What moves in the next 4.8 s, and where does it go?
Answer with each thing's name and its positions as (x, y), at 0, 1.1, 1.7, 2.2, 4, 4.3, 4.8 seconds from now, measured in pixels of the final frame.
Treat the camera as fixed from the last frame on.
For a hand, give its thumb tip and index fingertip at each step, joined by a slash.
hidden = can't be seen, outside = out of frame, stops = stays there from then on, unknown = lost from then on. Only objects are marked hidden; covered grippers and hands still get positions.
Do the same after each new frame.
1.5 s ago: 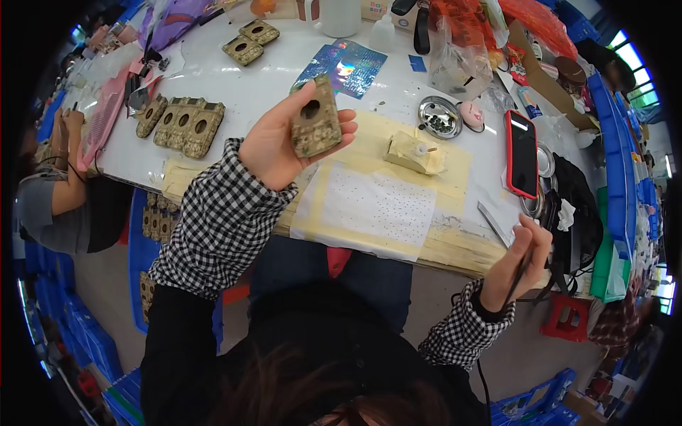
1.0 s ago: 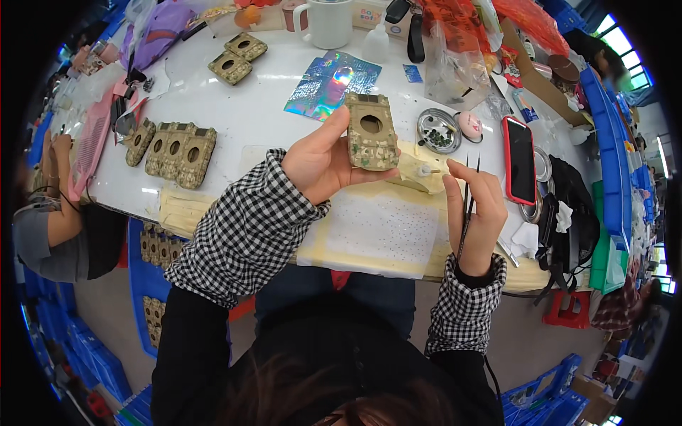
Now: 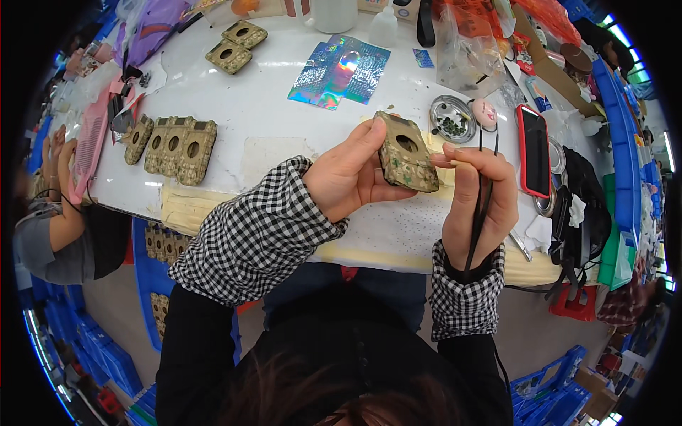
camouflage model tank hull: (406, 152) (402, 146) (382, 117) (380, 113) stops
black tweezers: (482, 202) (499, 208) (490, 221) (426, 241) (411, 223) stops
thin glue applicator needle: (444, 159) (470, 159) (444, 164) stops
left hand: (374, 116)/(411, 132) (369, 110)/(406, 126) (341, 90)/(384, 101) (336, 88)/(382, 99) stops
right hand: (464, 165)/(459, 154) (486, 160)/(487, 158) (473, 203)/(488, 168) (393, 248)/(397, 231) (377, 218)/(380, 209) stops

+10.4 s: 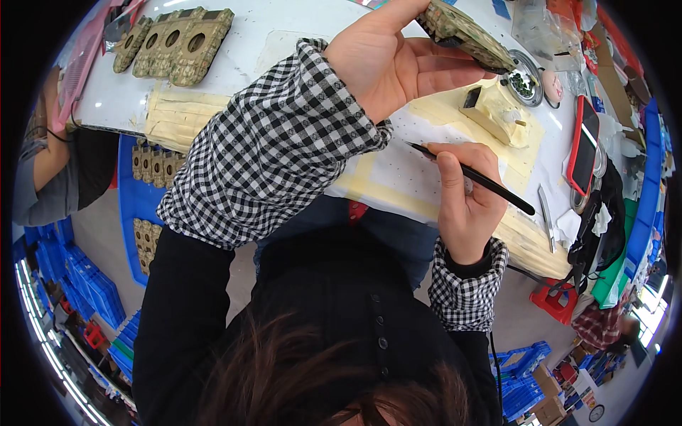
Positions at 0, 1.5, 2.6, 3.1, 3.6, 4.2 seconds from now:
camouflage model tank hull: (466, 35) (473, 35) (466, 74) (463, 75) stops
black tweezers: (472, 176) (478, 176) (591, 148) (573, 129) (567, 124) (567, 125)
left hand: outside/(466, 20) outside/(472, 19) (457, 21)/(463, 31) (447, 17)/(459, 30) stops
right hand: (435, 154)/(437, 151) (449, 158)/(441, 151) (574, 127)/(551, 115) (553, 107)/(525, 98) stops

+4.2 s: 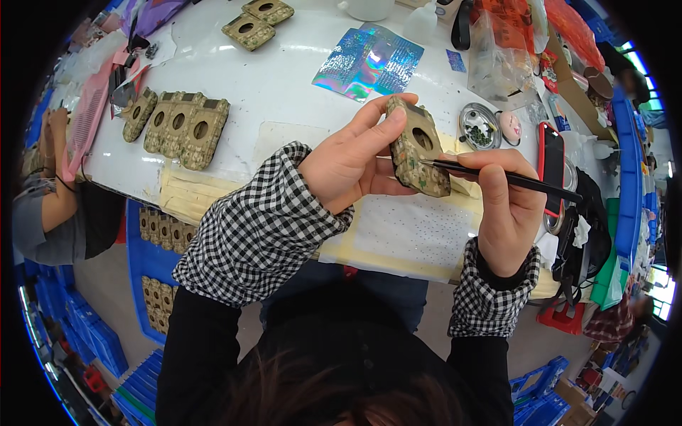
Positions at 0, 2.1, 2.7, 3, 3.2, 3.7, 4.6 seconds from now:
camouflage model tank hull: (418, 147) (404, 138) stops
black tweezers: (503, 177) (473, 200) (474, 201) (474, 200) (476, 200) (483, 197) (485, 202)
left hand: (398, 107)/(416, 105) (396, 148)/(389, 103) (395, 147)/(394, 103) (395, 147)/(390, 102) (395, 145)/(393, 103) (392, 136)/(399, 102) (394, 146)/(397, 103)
right hand: (485, 168)/(466, 160) (425, 187)/(437, 163) (427, 187)/(439, 162) (427, 185)/(439, 164) (429, 187)/(440, 163) (441, 181)/(448, 161) (443, 196)/(451, 167)

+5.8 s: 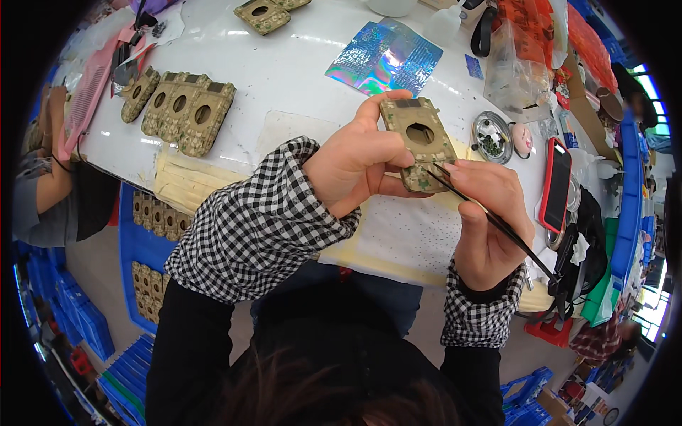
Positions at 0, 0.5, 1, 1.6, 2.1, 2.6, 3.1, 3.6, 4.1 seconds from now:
camouflage model tank hull: (420, 143) hidden hidden (419, 144) (437, 142) (427, 138) (435, 129) (447, 147) (447, 152)
black tweezers: (493, 218) (492, 218) (492, 219) (502, 218) (535, 212) (557, 228) (537, 243) (501, 224) (559, 235)
thin glue applicator needle: hidden hidden hidden hidden hidden (490, 193) (490, 193) (491, 188) (542, 185)
right hand: (440, 204)/(456, 176) (440, 204)/(455, 176) (439, 204)/(454, 177) (461, 207)/(466, 178) (537, 215)/(517, 172) (554, 214)/(548, 192) (531, 204)/(527, 195) (487, 196)/(500, 186) (532, 193)/(549, 181)

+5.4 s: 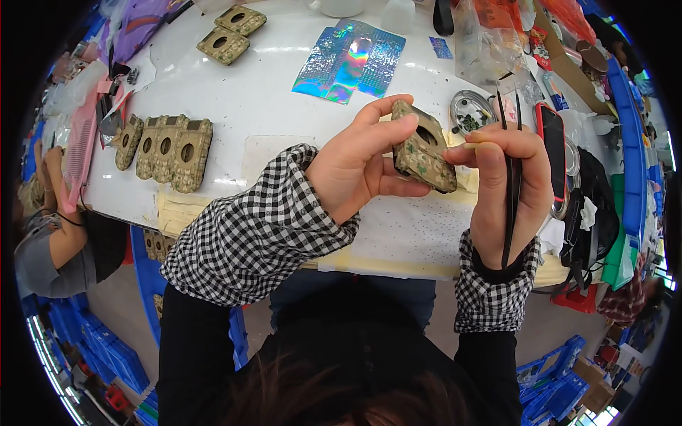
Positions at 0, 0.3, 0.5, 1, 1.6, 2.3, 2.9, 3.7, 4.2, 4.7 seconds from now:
camouflage model tank hull: hidden (424, 148) (423, 148) (419, 142) (420, 142) (422, 146) (423, 147) (413, 130) stops
black tweezers: (513, 179) (513, 178) (515, 180) (519, 196) (533, 200) (511, 182) (510, 181) (495, 193) (499, 253) (492, 238)
thin glue applicator needle: (460, 147) (461, 146) (464, 146) (486, 164) (490, 161) (463, 148) (462, 147) (466, 159) (463, 164) (463, 164)
right hand: (482, 147)/(480, 138) (483, 145)/(479, 137) (488, 146)/(483, 138) (498, 163)/(508, 161) (507, 162)/(510, 155) (483, 147)/(480, 142) (482, 149)/(479, 144) (478, 162)/(489, 158) (476, 242)/(496, 219) (466, 226)/(464, 218)

